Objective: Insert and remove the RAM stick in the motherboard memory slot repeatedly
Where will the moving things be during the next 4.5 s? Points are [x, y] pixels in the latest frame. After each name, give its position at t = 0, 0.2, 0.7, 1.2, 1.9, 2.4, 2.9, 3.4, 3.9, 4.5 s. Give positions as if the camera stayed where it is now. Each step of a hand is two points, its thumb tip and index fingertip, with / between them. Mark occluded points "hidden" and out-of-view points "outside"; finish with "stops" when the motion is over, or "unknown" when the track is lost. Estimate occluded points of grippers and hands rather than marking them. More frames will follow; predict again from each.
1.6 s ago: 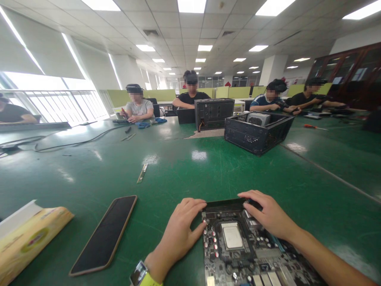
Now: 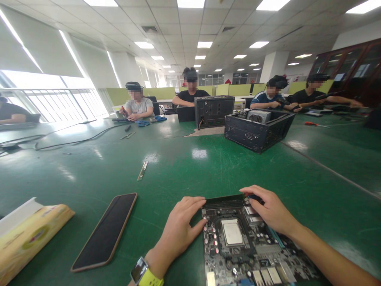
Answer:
black motherboard: [254, 245] [254, 245] [253, 245] [254, 245] [253, 245] [246, 236] [246, 233] [247, 235] [248, 238] [248, 239]
right hand: [253, 200]/[240, 194] [251, 200]/[240, 195] [250, 199]/[240, 195] [248, 196]/[240, 194] [247, 197]/[239, 196] stops

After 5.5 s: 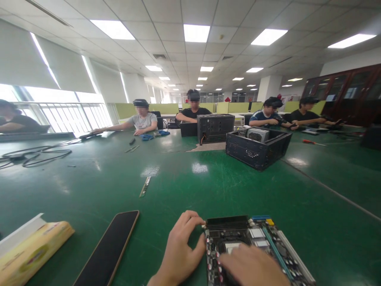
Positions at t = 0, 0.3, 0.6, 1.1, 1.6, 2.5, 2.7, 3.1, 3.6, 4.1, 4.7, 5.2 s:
black motherboard: [253, 250] [260, 254] [292, 190] [270, 252] [264, 274] stops
dark green RAM stick: [227, 222] [231, 217] [271, 179] [244, 212] [227, 228] stops
left hand: [202, 234]/[207, 229] [195, 228]/[196, 234] [198, 230]/[199, 233] [202, 232]/[202, 233] [209, 247]/[209, 236] [211, 246]/[213, 236] stops
right hand: [230, 268]/[224, 264] [223, 277]/[217, 265] [279, 204]/[277, 204] [266, 272]/[240, 248] [248, 224]/[243, 219] [250, 221]/[247, 225] stops

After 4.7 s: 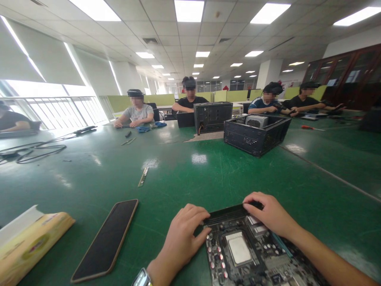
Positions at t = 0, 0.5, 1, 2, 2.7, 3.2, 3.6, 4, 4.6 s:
black motherboard: [258, 251] [258, 252] [258, 252] [257, 253] [257, 252] [260, 238] [277, 174] [266, 221] [257, 250]
dark green RAM stick: [226, 212] [226, 212] [226, 212] [226, 212] [224, 213] [229, 204] [256, 163] [238, 191] [228, 208]
left hand: [208, 228]/[212, 220] [208, 228]/[212, 220] [208, 229]/[212, 221] [208, 229]/[212, 219] [204, 222]/[206, 216] [198, 216]/[199, 213] [200, 217]/[201, 214] [202, 219]/[203, 216] [210, 232]/[213, 212]
right hand: [246, 205]/[244, 208] [246, 205]/[244, 208] [246, 205]/[245, 209] [246, 205]/[244, 208] [242, 214]/[240, 213] [224, 263]/[233, 267] [265, 189]/[266, 189] [248, 237]/[241, 233] [246, 203]/[243, 204]

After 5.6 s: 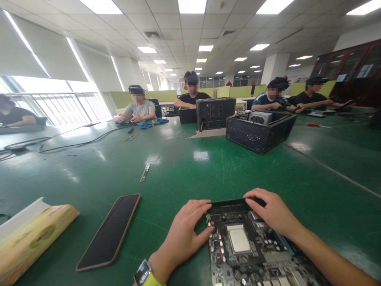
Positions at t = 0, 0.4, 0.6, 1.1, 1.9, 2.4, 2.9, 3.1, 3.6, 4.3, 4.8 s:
black motherboard: [258, 246] [258, 247] [257, 246] [259, 246] [277, 202] [262, 242] [260, 253] [260, 254] [261, 255] [261, 255] [256, 251]
dark green RAM stick: [229, 205] [228, 206] [225, 207] [227, 207] [251, 179] [226, 211] [230, 212] [230, 211] [228, 211] [229, 211] [224, 213]
left hand: [210, 228]/[215, 208] [210, 228]/[215, 209] [208, 224]/[213, 207] [204, 216]/[208, 204] [205, 217]/[210, 208] [214, 233]/[212, 208] [211, 226]/[214, 218] [211, 226]/[216, 216] [211, 225]/[215, 215] [210, 224]/[214, 220] [204, 219]/[209, 214]
right hand: [249, 200]/[244, 202] [249, 201]/[245, 200] [243, 216]/[240, 211] [211, 278]/[224, 284] [264, 225]/[253, 218] [249, 205]/[243, 197] [248, 205]/[249, 209] [249, 205]/[249, 208] [247, 204]/[246, 207] [248, 205]/[244, 205] [242, 225]/[239, 223]

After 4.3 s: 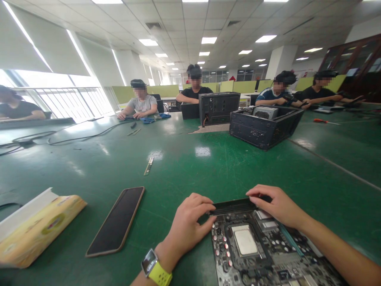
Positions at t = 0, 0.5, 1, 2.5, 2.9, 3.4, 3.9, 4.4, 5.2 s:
black motherboard: [264, 247] [261, 243] [269, 221] [260, 240] [259, 241] [259, 242] [259, 242] [260, 238] [277, 206]
dark green RAM stick: [232, 205] [228, 206] [241, 189] [229, 196] [230, 196] [230, 198] [230, 198] [230, 198] [248, 177]
left hand: [214, 216]/[218, 212] [208, 212]/[213, 207] [199, 206]/[204, 205] [214, 218]/[215, 194] [215, 220]/[218, 199] [216, 221]/[217, 200] [213, 217]/[214, 204] [205, 206]/[206, 201] [208, 210]/[210, 199]
right hand: [252, 199]/[247, 200] [246, 218]/[243, 217] [235, 229]/[236, 229] [248, 194]/[244, 193] [250, 193]/[245, 194] [250, 193]/[244, 195] [250, 194]/[245, 190] [206, 275]/[223, 270] [251, 226]/[246, 226]

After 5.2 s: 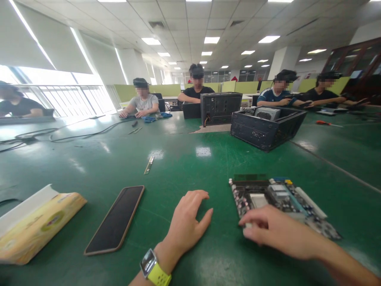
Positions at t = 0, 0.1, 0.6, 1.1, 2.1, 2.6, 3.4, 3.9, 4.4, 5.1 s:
black motherboard: [279, 207] [260, 227] [258, 243] [258, 243] [258, 243] [257, 236] [291, 171] [250, 235] [251, 237] [251, 238]
dark green RAM stick: [249, 178] [233, 191] [229, 197] [229, 199] [228, 199] [228, 200] [269, 156] [224, 193] [227, 193] [227, 194]
left hand: [208, 210]/[210, 200] [209, 212]/[210, 199] [214, 218]/[214, 201] [215, 220]/[215, 202] [214, 220]/[214, 207] [207, 208]/[210, 204] [206, 208]/[209, 207] [211, 216]/[211, 203] [212, 217]/[212, 194] [212, 217]/[211, 195]
right hand: [252, 228]/[246, 227] [250, 239]/[235, 226] [250, 196]/[243, 193] [250, 195]/[243, 196] [249, 197]/[242, 194] [216, 266]/[220, 264] [269, 180]/[265, 179] [248, 205]/[239, 191] [248, 192]/[243, 193] [247, 192]/[242, 193]

